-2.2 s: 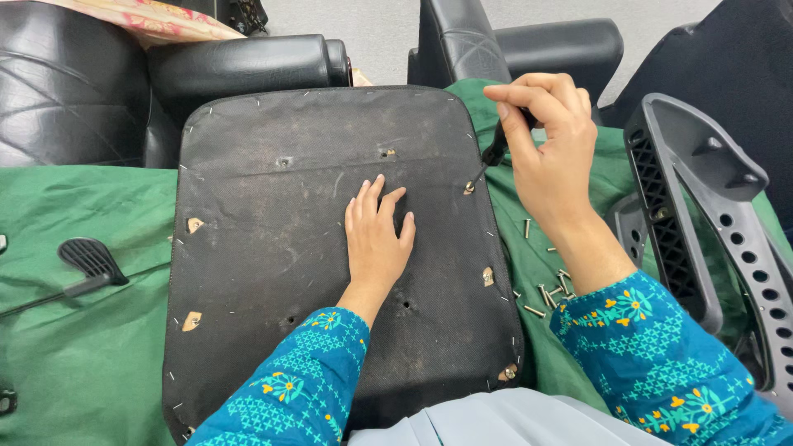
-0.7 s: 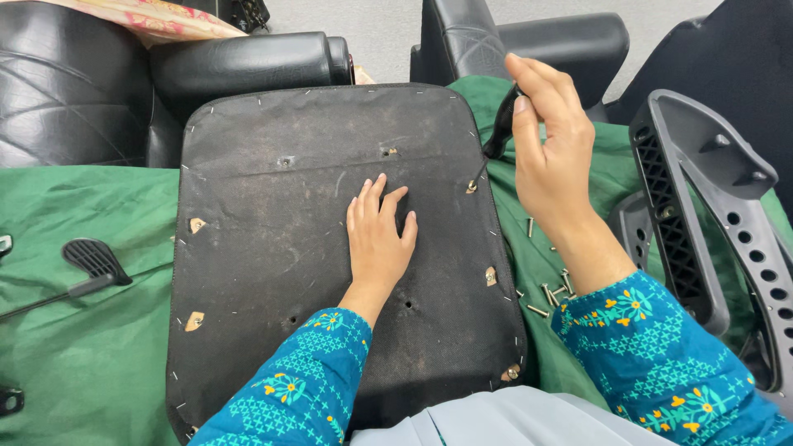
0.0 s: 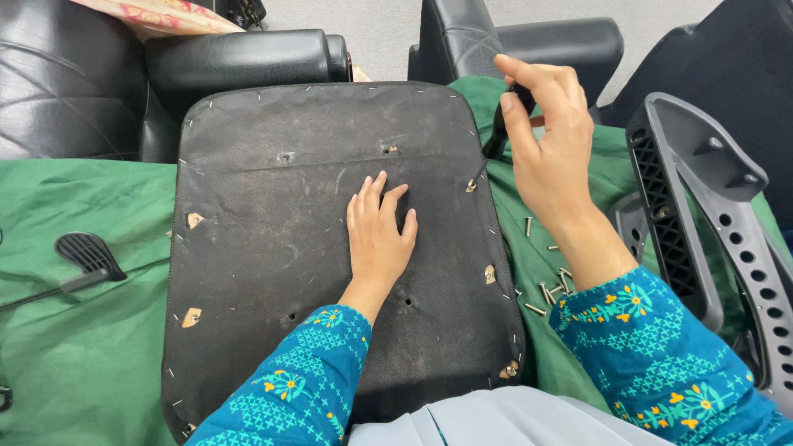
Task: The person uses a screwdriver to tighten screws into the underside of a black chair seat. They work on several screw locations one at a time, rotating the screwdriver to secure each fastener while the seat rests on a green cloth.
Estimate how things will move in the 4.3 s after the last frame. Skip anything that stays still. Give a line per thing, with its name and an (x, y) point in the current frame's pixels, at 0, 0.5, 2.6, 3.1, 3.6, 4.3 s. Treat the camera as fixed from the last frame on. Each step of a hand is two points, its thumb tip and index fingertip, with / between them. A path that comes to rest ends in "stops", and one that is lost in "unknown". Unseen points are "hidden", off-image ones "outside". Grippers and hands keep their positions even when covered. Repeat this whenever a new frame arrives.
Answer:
left hand: (411, 211)/(401, 186) (411, 212)/(401, 186) (410, 211)/(399, 186) (410, 213)/(400, 186) (411, 210)/(401, 185) (473, 183)/(460, 150)
right hand: (508, 98)/(500, 65) (518, 97)/(507, 71) (502, 102)/(498, 79) (509, 97)/(501, 76) (492, 106)/(488, 88) (503, 98)/(500, 93)

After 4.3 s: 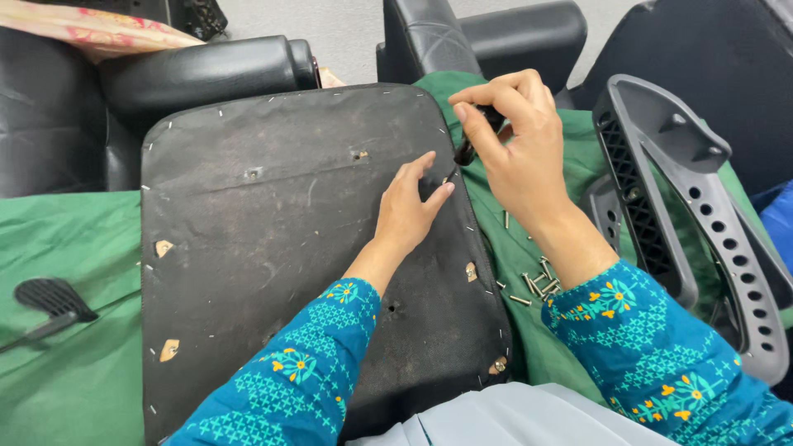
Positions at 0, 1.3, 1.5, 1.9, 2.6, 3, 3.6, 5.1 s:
black-handled screwdriver: (468, 149) (504, 161) (507, 176) (451, 256) (521, 301) (603, 318) (595, 312) (460, 276)
silver screw: (445, 182) (436, 183) (466, 192) stops
left hand: (447, 189)/(431, 157) (438, 193)/(438, 173) (438, 202)/(424, 168) (437, 242)/(425, 201) (457, 310)/(442, 273) (456, 321)/(440, 286) (454, 327)/(439, 293) (427, 321)/(407, 287)
right hand: (461, 108)/(459, 103) (509, 151)/(537, 136) (521, 181)/(548, 176) (468, 291)/(470, 255) (535, 335)/(525, 322) (598, 336)/(607, 331) (594, 329)/(601, 315) (451, 299)/(456, 285)

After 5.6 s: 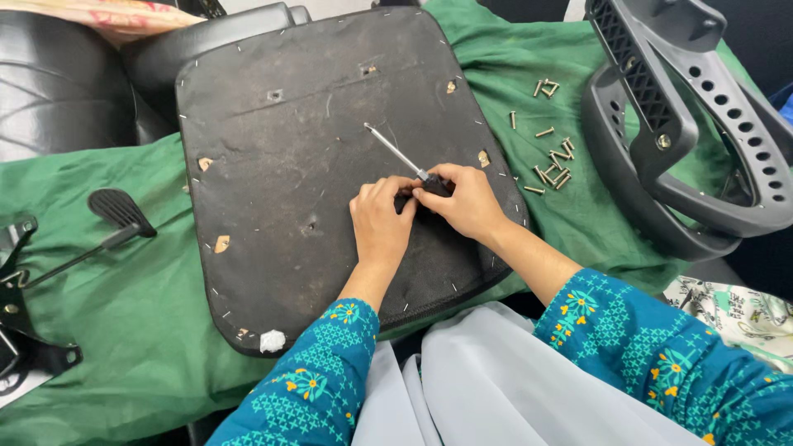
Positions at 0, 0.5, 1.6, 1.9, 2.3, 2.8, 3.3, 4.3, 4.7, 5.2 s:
black-handled screwdriver: (421, 175) (429, 171) (458, 148) (461, 152) (460, 158) (459, 162) (448, 158) (427, 155) (433, 154) (441, 160)
right hand: (417, 191)/(422, 183) (420, 191)/(425, 186) (458, 111)/(482, 91) (461, 118)/(485, 100) (461, 126)/(482, 107) (461, 136)/(478, 115) (449, 114)/(440, 93) (418, 113)/(400, 99) (446, 114)/(418, 96) (460, 127)/(428, 106)

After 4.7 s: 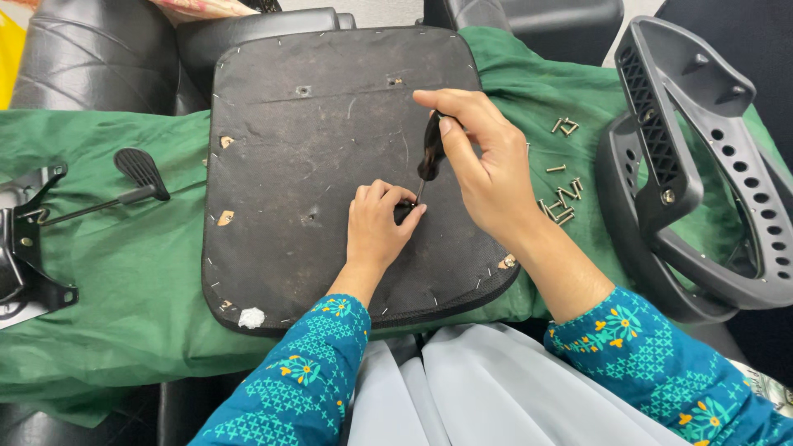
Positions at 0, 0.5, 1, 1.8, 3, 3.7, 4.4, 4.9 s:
black-handled screwdriver: (430, 159) (436, 165) (445, 167) (437, 166) (430, 164) (427, 165) (420, 169) (432, 162)
right hand: (449, 122)/(425, 99) (459, 135)/(431, 110) (465, 133)/(443, 108) (441, 128)/(428, 108) (444, 128)/(423, 101) (435, 130)/(415, 106) (424, 128)/(405, 113) (437, 114)/(424, 100)

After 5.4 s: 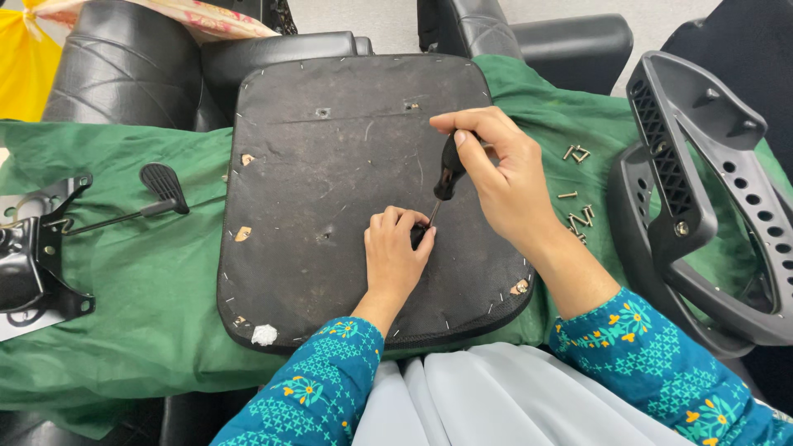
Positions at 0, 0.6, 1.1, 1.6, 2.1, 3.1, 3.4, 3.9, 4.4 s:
black-handled screwdriver: (447, 178) (444, 178) (448, 185) (447, 183) (442, 184) (447, 177) (441, 174) (432, 174) (436, 180)
right hand: (462, 135)/(439, 123) (462, 143)/(434, 121) (463, 142)/(442, 124) (461, 145)/(439, 126) (451, 143)/(436, 126) (464, 133)/(452, 115) (458, 127)/(446, 110) (451, 130)/(429, 109) (433, 129)/(434, 120)

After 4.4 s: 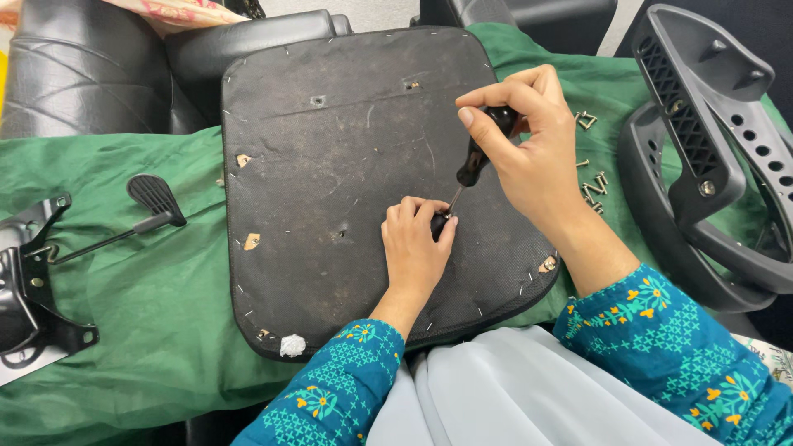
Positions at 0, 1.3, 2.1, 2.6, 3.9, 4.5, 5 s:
silver screw: (447, 216) (460, 200) (455, 206) (454, 209) (444, 209) (442, 211) (441, 214)
left hand: (451, 220)/(444, 210) (458, 201)/(456, 193) (449, 203)/(448, 196) (450, 206)/(448, 196) (450, 206)/(451, 198) (451, 205)/(451, 197) (443, 213)/(445, 200)
right hand: (467, 113)/(466, 103) (496, 144)/(491, 85) (489, 143)/(480, 112) (504, 130)/(489, 107) (483, 124)/(479, 107) (494, 128)/(473, 97) (470, 136)/(478, 112)

